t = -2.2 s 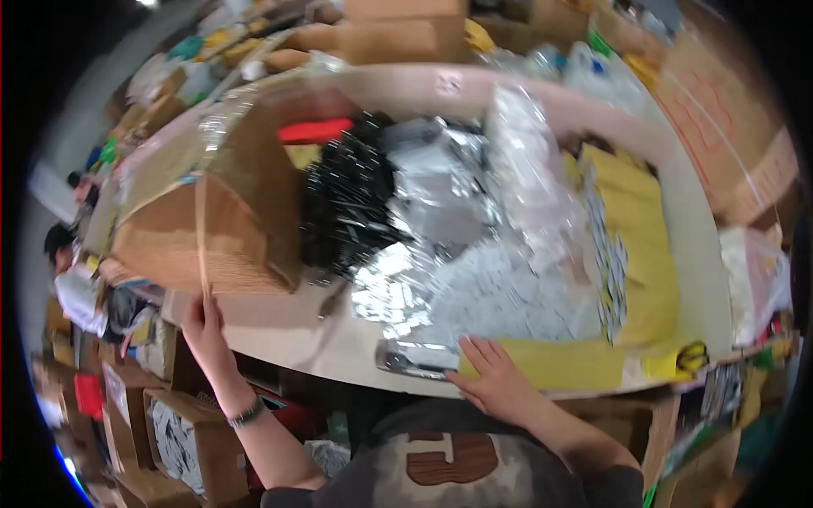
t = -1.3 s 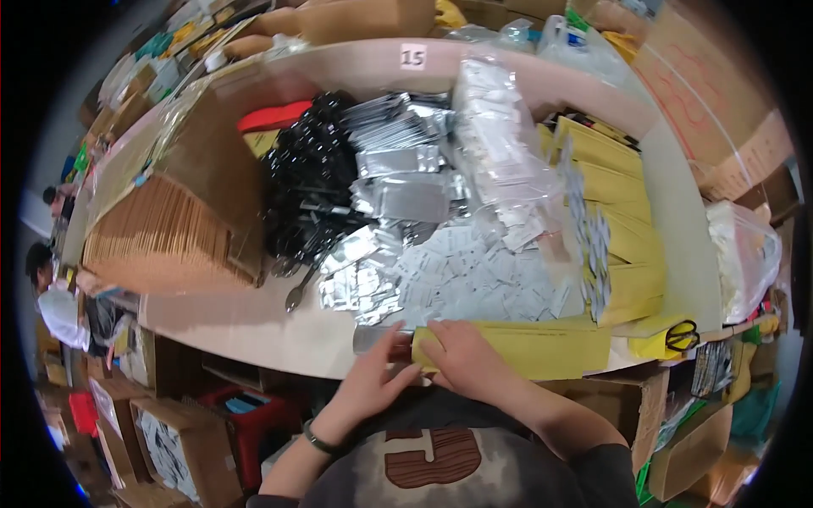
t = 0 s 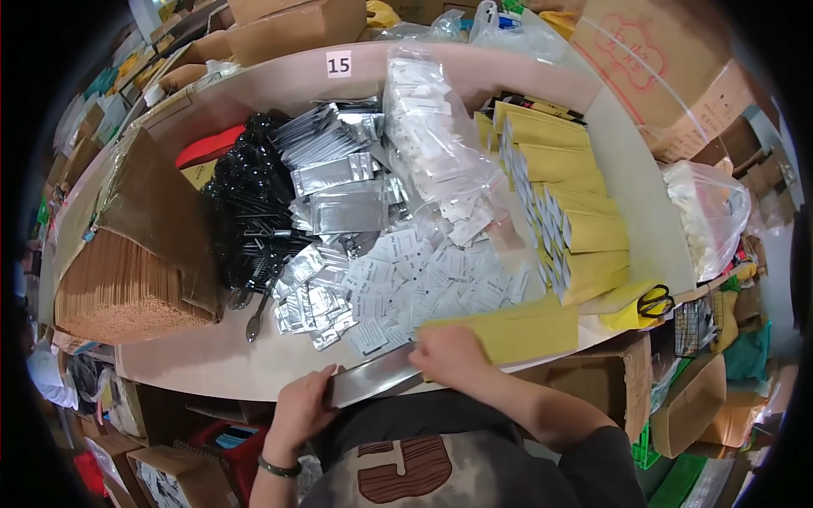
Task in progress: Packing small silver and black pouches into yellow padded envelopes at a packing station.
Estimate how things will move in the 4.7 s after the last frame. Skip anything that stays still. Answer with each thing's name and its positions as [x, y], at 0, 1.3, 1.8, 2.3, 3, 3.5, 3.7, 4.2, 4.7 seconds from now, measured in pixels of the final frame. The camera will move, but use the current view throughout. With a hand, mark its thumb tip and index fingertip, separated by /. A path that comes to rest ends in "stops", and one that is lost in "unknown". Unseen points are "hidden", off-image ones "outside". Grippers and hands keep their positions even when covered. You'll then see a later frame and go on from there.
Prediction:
metal scoop tray: [373, 377] [352, 375] stops
wooden chopsticks: hidden hidden hidden hidden hidden hidden hidden [118, 255] [134, 294]
black plastic spoon: [258, 319] [258, 319] [258, 319] [273, 316] [326, 376] [342, 369] stops
silver pouch: hidden [296, 271] [296, 271] [299, 280] [347, 379] [356, 364] stops
white paper packet: hidden [400, 273] [378, 285] [368, 321] [353, 374] hidden hidden hidden hidden
left hand: [334, 409]/[334, 369] [312, 375]/[306, 359] [295, 382]/[287, 365] [279, 334]/[277, 320] [321, 389]/[321, 374] [110, 275]/[100, 267] [122, 271]/[121, 269] [118, 273]/[114, 265] [149, 345]/[153, 339]
right hand: [415, 353]/[424, 354] [424, 264]/[420, 258] [386, 283]/[384, 275] [332, 285]/[332, 280] [405, 375]/[396, 349] [396, 385]/[371, 371] [402, 388]/[381, 372] [406, 381]/[381, 368] [420, 387]/[397, 373]

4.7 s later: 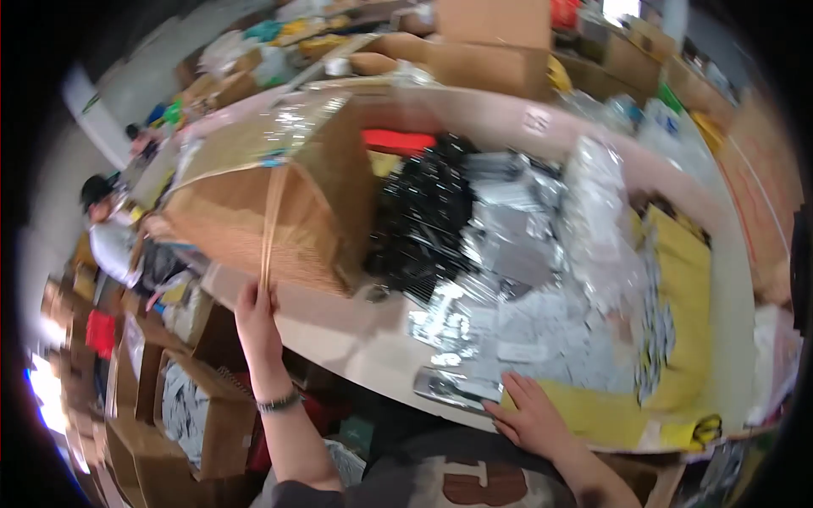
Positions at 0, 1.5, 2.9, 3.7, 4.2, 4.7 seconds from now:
metal scoop tray: [457, 390] [559, 406] [446, 390] stops
yellow padded envelope: [578, 414] [601, 408] hidden hidden hidden hidden
black plastic spoon: hidden hidden hidden [426, 280] [401, 363] [443, 388]
silver pouch: hidden hidden [470, 294] [449, 385] [456, 388] [456, 388]
left hand: [264, 282]/[270, 278] [499, 446]/[523, 411] [392, 346]/[390, 329] [419, 304]/[414, 291] [384, 382]/[384, 362] [308, 221]/[295, 218]
right hand: [498, 426]/[486, 406] [540, 431]/[545, 404] [472, 322]/[478, 318] [468, 390]/[458, 374] [499, 403]/[493, 385] [481, 414]/[472, 399]

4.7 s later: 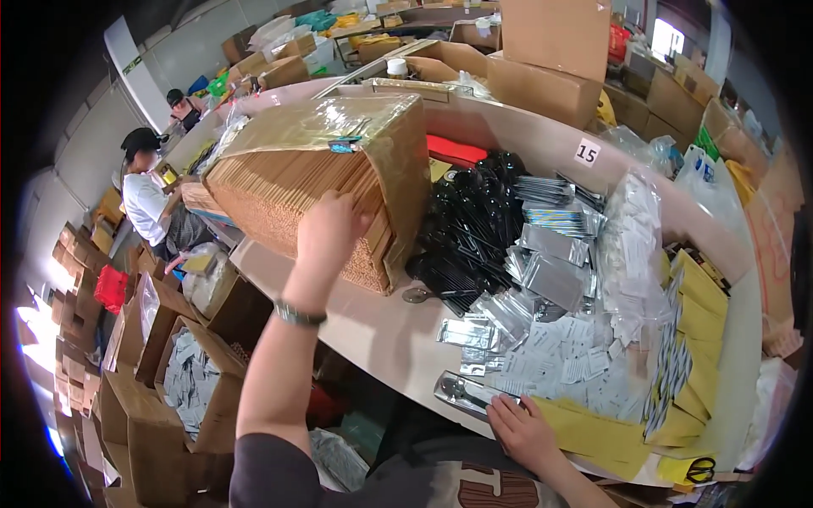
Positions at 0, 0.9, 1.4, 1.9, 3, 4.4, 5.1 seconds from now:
metal scoop tray: [467, 396] [467, 396] [477, 385] [488, 400] [557, 431] [496, 406] [482, 400]
yellow padded envelope: [578, 432] [578, 432] [581, 431] [674, 418] hidden hidden hidden
yellow padded envelope: hidden hidden hidden [586, 437] [606, 438] [585, 431] [585, 431]
black plastic spoon: [418, 295] [418, 295] [418, 295] [418, 295] [418, 295] [418, 295] [439, 289]
left hand: [369, 215]/[356, 209] [429, 383]/[429, 377] [503, 425]/[503, 380] [442, 403]/[451, 384] [496, 455]/[515, 435] [469, 416]/[481, 381] [446, 307]/[453, 293]
right hand: [499, 428]/[493, 411] [507, 435]/[497, 412] [507, 425]/[506, 397] [660, 416]/[688, 370] [539, 434]/[553, 415] [549, 356]/[553, 355] [472, 339]/[475, 339]

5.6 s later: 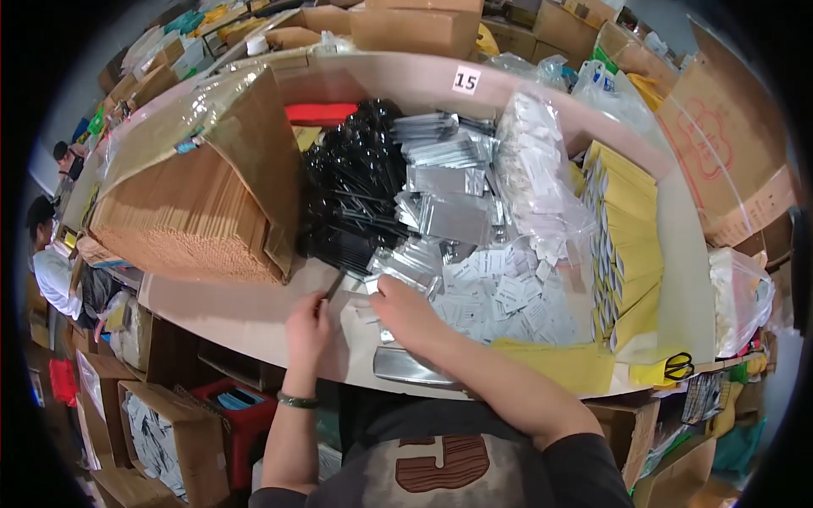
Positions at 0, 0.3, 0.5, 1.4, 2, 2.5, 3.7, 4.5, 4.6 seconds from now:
metal scoop tray: [414, 367] [414, 367] [414, 367] [414, 367] [414, 367] [428, 354] [455, 336] [434, 368] [427, 366]
yellow padded envelope: hidden hidden hidden hidden hidden hidden [554, 365] [534, 368] [534, 368]
wooden chopsticks: hidden hidden hidden [189, 190] [415, 354] hidden hidden hidden hidden
black plastic spoon: [333, 287] [380, 347] [416, 366] [428, 368] [428, 368] hidden hidden hidden hidden
silver pouch: [366, 284] [408, 366] [434, 362] [434, 362] hidden hidden hidden hidden hidden
left hand: [322, 303]/[322, 294] [366, 349]/[371, 345] [400, 370]/[403, 363] [175, 233]/[182, 233] [406, 356]/[385, 346] [423, 360]/[418, 335] [416, 371]/[417, 337] [428, 394]/[430, 345] [410, 389]/[406, 344]
right hand: [380, 308]/[377, 302] [430, 367]/[423, 356] [471, 361]/[472, 339] [463, 397]/[451, 375] [451, 392]/[439, 368] [460, 383]/[462, 355] [488, 367]/[505, 371] [551, 258]/[546, 253] [555, 264]/[552, 260]

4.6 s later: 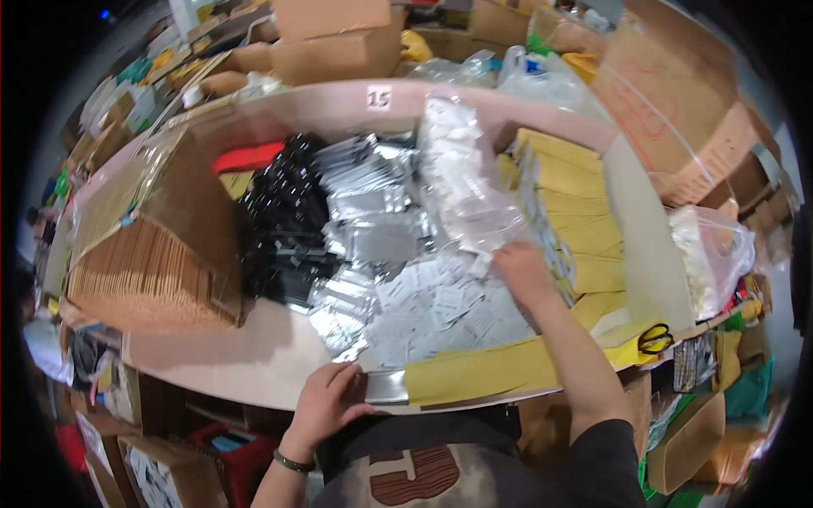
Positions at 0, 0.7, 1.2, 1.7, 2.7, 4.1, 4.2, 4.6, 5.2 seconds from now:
metal scoop tray: [384, 386] [375, 389] [374, 387] [374, 387] [374, 387] [374, 387] [374, 387] [374, 382] [400, 352]
yellow padded envelope: [483, 373] [483, 373] [483, 373] [483, 373] [483, 373] [483, 373] [483, 373] [476, 378] [549, 318]
wooden chopsticks: hidden hidden hidden hidden hidden [348, 378] [358, 376] [371, 367] hidden
black plastic spoon: hidden hidden hidden [305, 257] [364, 387] [369, 388] [369, 388] hidden hidden
silver pouch: hidden hidden [378, 244] [379, 273] [379, 388] [387, 381] [387, 381] hidden hidden
left hand: [370, 411]/[357, 369] [335, 393]/[329, 372] [300, 263]/[301, 254] [296, 274]/[296, 269] [346, 388]/[345, 384] [298, 388]/[301, 381] [307, 385]/[306, 380] [368, 376]/[345, 358] [353, 376]/[345, 359]
right hand: [499, 264]/[497, 260] [388, 350]/[382, 343] [398, 256]/[394, 250] [388, 279]/[394, 271] [410, 389]/[405, 370] [432, 403]/[406, 392] [429, 403]/[402, 392] [412, 406]/[408, 383] [465, 343]/[478, 341]

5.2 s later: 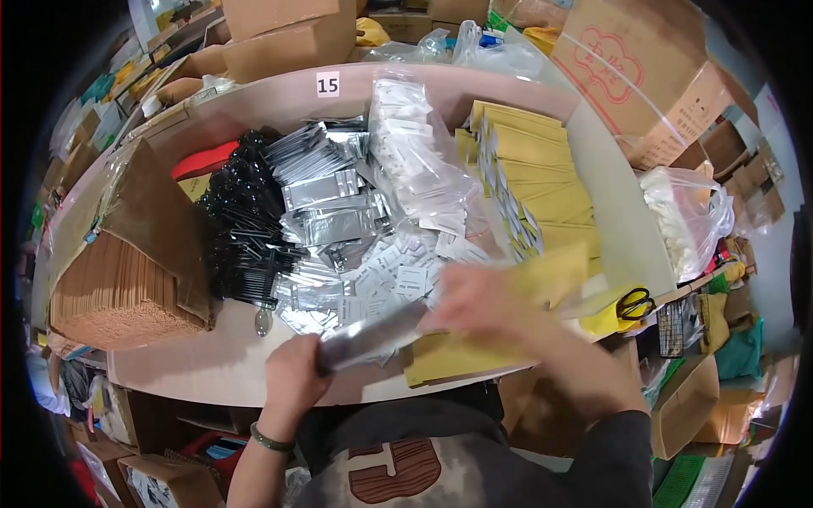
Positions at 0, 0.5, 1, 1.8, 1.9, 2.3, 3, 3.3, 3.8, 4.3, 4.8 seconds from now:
metal scoop tray: [372, 337] [416, 349] [367, 377] [351, 373] [355, 372] [340, 376] stops
yellow padded envelope: [464, 357] [498, 338] [487, 342] [457, 349] stops
black plastic spoon: [264, 317] [264, 317] [264, 317] [264, 317] [264, 317] [264, 317] [264, 317] [264, 317] [266, 316] [287, 329] [316, 366]
silver pouch: hidden hidden hidden hidden hidden [315, 304] [324, 329] [342, 376] stops
white paper packet: hidden hidden hidden hidden hidden hidden hidden hidden [367, 276] [350, 288] [343, 371]
left hand: [328, 366]/[317, 349] [385, 406]/[387, 377] [331, 408]/[328, 371] [333, 390]/[318, 361] [336, 381]/[324, 355] [279, 362]/[271, 346] [305, 346]/[304, 339] [310, 351]/[298, 335] [278, 323]/[271, 316] [297, 349]/[289, 344] [318, 384]/[313, 371]
right hand: [436, 322]/[449, 319] [418, 364]/[421, 336] [406, 350]/[417, 352] [387, 309]/[387, 304] [365, 327]/[362, 321] [365, 323]/[363, 318] [377, 335]/[375, 328] [375, 330]/[372, 326] [379, 277]/[382, 274] [359, 285]/[360, 283] [386, 362]/[372, 339]

